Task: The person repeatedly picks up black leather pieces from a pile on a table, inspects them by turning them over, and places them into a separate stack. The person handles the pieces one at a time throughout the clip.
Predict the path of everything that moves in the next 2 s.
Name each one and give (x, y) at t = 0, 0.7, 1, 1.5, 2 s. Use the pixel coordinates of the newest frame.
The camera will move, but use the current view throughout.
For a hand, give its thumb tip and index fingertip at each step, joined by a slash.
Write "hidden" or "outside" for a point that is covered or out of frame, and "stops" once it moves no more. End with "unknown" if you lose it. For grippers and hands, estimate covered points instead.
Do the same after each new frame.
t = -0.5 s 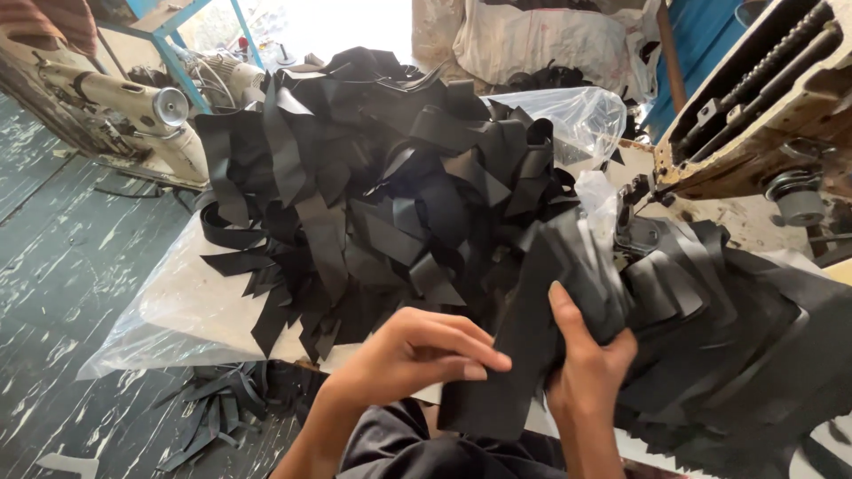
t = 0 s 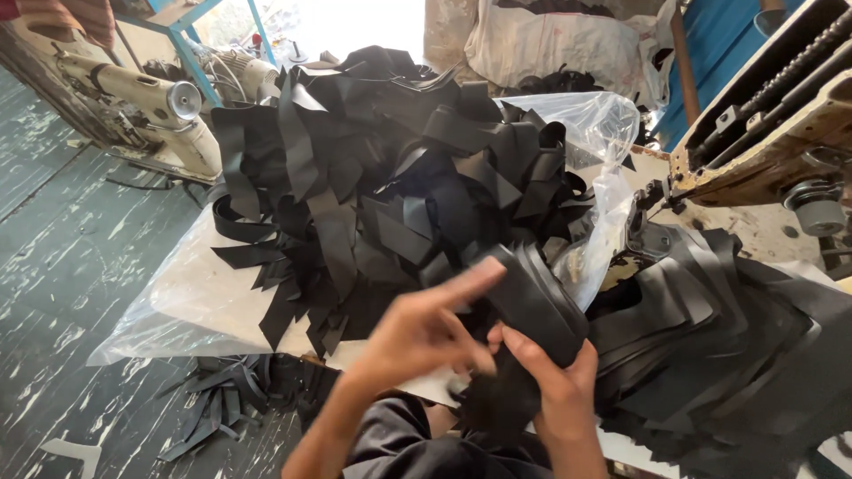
bundle of black leather strips: (532, 326) (556, 328) (560, 329) (540, 316) (566, 314)
black leather strip: hidden (453, 288) (467, 329) (469, 321) (443, 335)
left hand: (464, 360)/(487, 264) (449, 272)/(439, 233) (453, 318)/(465, 292) (469, 334)/(484, 268) (441, 331)/(440, 301)
right hand: (516, 340)/(515, 318) (565, 326)/(558, 316) (569, 326)/(558, 315) (513, 340)/(532, 304) (546, 307)/(544, 304)

